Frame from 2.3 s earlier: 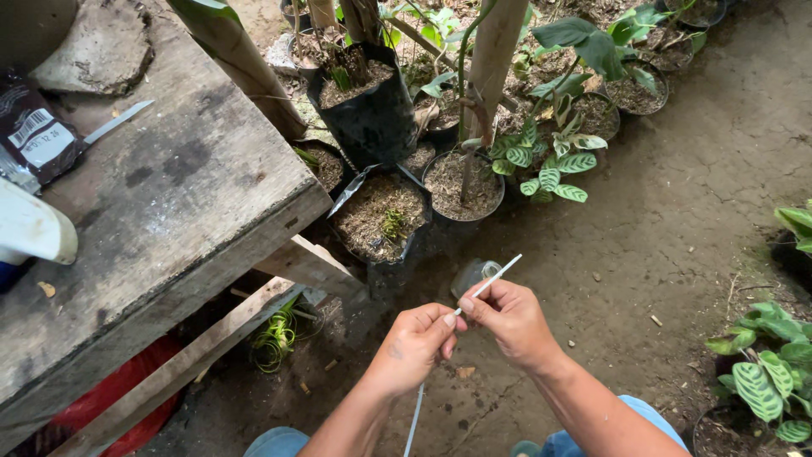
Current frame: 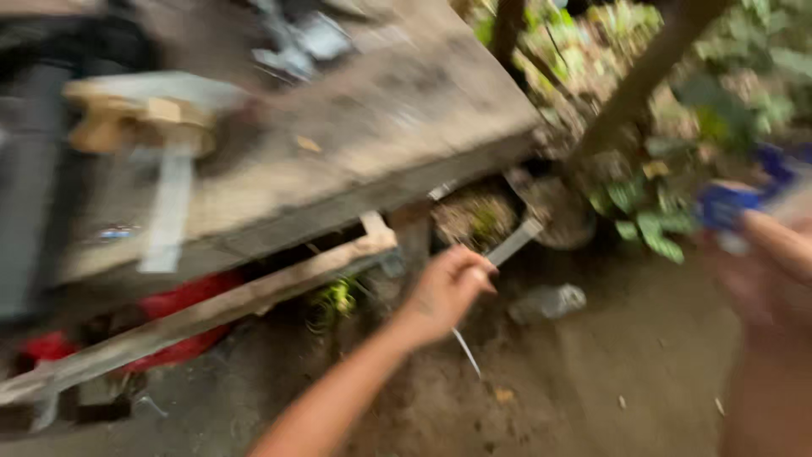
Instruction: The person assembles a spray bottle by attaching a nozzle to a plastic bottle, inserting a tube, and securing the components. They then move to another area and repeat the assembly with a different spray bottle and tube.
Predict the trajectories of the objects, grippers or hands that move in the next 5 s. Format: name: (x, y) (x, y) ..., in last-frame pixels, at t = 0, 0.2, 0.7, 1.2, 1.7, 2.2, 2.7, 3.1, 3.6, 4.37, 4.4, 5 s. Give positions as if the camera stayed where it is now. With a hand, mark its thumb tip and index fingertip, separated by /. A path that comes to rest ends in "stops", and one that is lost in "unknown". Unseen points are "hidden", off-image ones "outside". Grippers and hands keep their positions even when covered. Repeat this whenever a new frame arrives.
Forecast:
blue and white trigger spray head: (759, 197) (652, 234) (571, 264) (561, 270) (554, 271) (533, 277) (526, 282) (521, 287) (518, 288) (523, 293) (523, 292) (513, 304)
thin white plastic dip tube: (462, 343) (463, 349) (518, 307) (514, 310) (511, 309) (501, 309) (497, 313) (495, 316) (431, 404) (426, 412) (430, 411) (439, 406)
left hand: (480, 275)/(487, 273) (495, 288)/(500, 288) (507, 317)/(514, 314) (507, 316)/(510, 309) (503, 316)/(505, 313) (495, 316)/(491, 312) (493, 320)/(490, 325) (492, 322)/(490, 332) (491, 322)/(490, 338) (497, 330)/(493, 334) (499, 330)/(496, 335) (500, 330)/(498, 340)
right hand: (789, 220)/(786, 204) (646, 265)/(641, 238) (582, 286)/(567, 248) (568, 294)/(556, 256) (560, 296)/(549, 258) (532, 303)/(524, 268) (526, 309)/(515, 274) (520, 315)/(509, 281) (517, 317)/(506, 285) (524, 324)/(516, 287) (524, 323)/(517, 286) (515, 337)/(510, 304)

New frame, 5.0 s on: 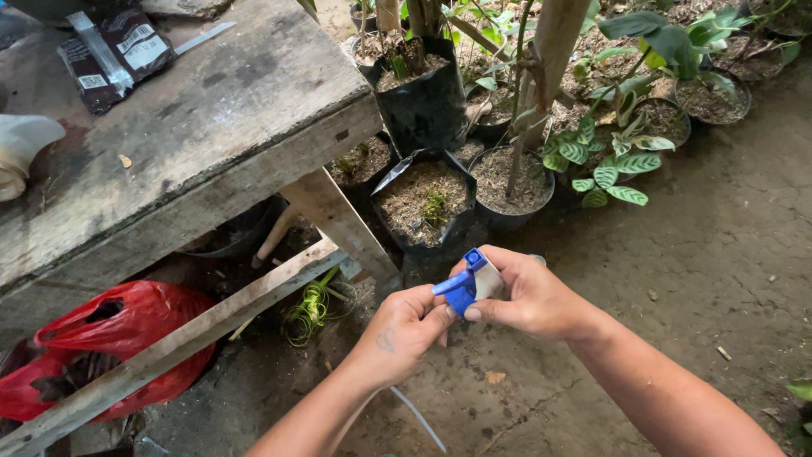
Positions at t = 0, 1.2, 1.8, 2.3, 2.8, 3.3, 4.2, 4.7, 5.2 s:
blue and white trigger spray head: (473, 281) (513, 250) (519, 252) (524, 255) (536, 250) (532, 247) (533, 243) (534, 246) (541, 245)
thin white plastic dip tube: (403, 400) (438, 396) (473, 391) (493, 368) (480, 392) (495, 391) (487, 395) (492, 392) (497, 386)
left hand: (454, 311)/(456, 321) (488, 301)/(494, 307) (497, 311)/(498, 307) (501, 316)/(500, 310) (504, 320)/(502, 320) (504, 320)/(501, 322) (506, 323)/(506, 315) (499, 317)/(504, 320) (502, 316)/(506, 310)
right hand: (468, 315)/(459, 282) (503, 269)/(479, 241) (498, 256)/(486, 235) (507, 271)/(503, 216) (523, 261)/(495, 246) (523, 254)/(487, 249) (517, 250)/(494, 258) (514, 252)/(490, 256) (524, 249)/(498, 253)

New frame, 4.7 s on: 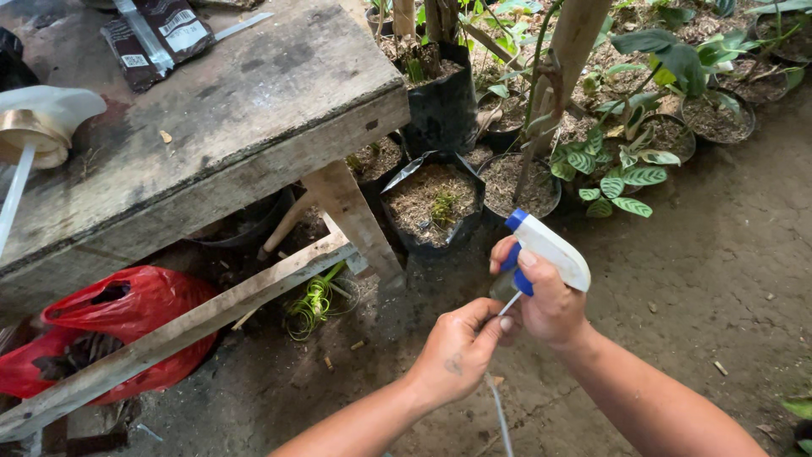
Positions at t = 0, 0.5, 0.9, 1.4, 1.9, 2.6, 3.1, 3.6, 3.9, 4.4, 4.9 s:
blue and white trigger spray head: (546, 251) (553, 251) (687, 220) (719, 242) (681, 236) (644, 266) (663, 276) (631, 299) (617, 301) (615, 287) (621, 285)
thin white plastic dip tube: (495, 394) (500, 388) (551, 275) (589, 262) (555, 246) (553, 247) (582, 251) (580, 292) (577, 298) (575, 295) (577, 291)
small clear bottle: hidden hidden (540, 296) (540, 296) (540, 296) (549, 294) (555, 293) (555, 290) (558, 294) (556, 286) (561, 284)
left hand: (506, 321)/(511, 324) (510, 319)/(514, 315) (522, 345)/(517, 306) (515, 347)/(548, 319) (518, 333)/(538, 315) (522, 307)/(527, 295) (534, 322)/(533, 279) (534, 318)/(542, 273) (537, 319)/(549, 281) (543, 315)/(550, 279) (560, 308)/(563, 283)
right hand: (526, 257)/(501, 259) (536, 254)/(509, 257) (676, 218)/(651, 185) (706, 235)/(701, 212) (668, 229)/(659, 210) (619, 265)/(633, 222) (650, 281)/(646, 235) (611, 301)/(615, 262) (595, 295)/(601, 270) (596, 279)/(587, 270) (602, 278)/(591, 267)

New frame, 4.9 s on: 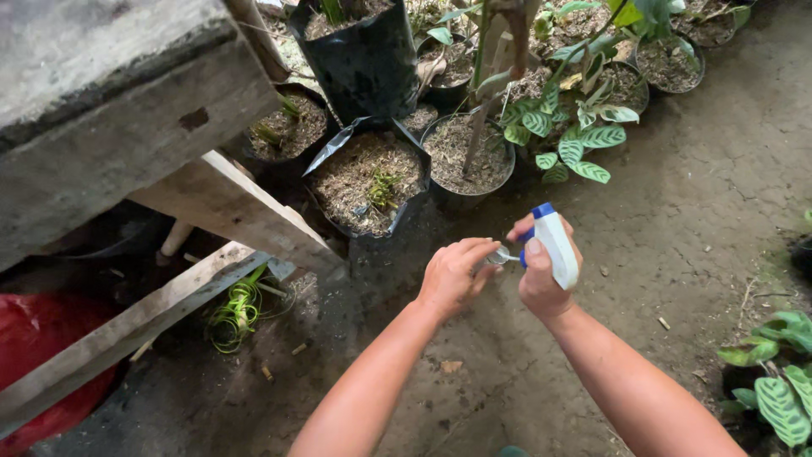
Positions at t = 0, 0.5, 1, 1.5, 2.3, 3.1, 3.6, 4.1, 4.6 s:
blue and white trigger spray head: (552, 246) (548, 247) (545, 244) (546, 238) (527, 235) (527, 232) (534, 234) (540, 235) (523, 245)
left hand: (497, 271)/(498, 246) (501, 265)/(504, 256) (507, 263)/(508, 258) (504, 266)/(502, 260) (495, 265)/(499, 256) (497, 266)/(501, 258) (499, 268)/(502, 260) (492, 291)/(492, 241) (498, 282)/(493, 244)
right hand: (534, 243)/(523, 230) (531, 244)/(525, 226) (525, 238)/(517, 236) (527, 234)/(520, 224) (508, 230)/(500, 229) (513, 232)/(502, 228) (519, 232)/(512, 220) (530, 232)/(518, 216) (514, 243)/(500, 221)

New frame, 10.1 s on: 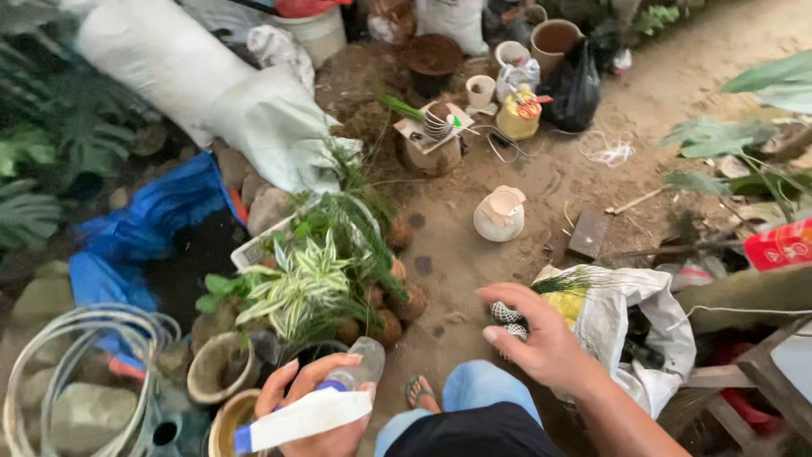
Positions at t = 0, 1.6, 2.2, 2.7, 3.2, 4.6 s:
blue and white trigger spray head: (308, 416) hidden (440, 106) (422, 146) (426, 129) (444, 123)
thin white plastic dip tube: hidden hidden hidden hidden (434, 147) (456, 164)
small clear bottle: (359, 364) (452, 43) (438, 108) (437, 137) (436, 162) (433, 217)
left hand: (362, 402)/(350, 413) (450, 46)/(432, 42) (445, 104)/(420, 99) (432, 151)/(405, 149) (440, 163)/(422, 160) (437, 211)/(422, 217)
right hand: (495, 351)/(489, 313) (537, 80)/(539, 79) (471, 99)/(464, 100) (429, 146)/(417, 144) (434, 138)/(427, 136) (449, 137)/(442, 131)

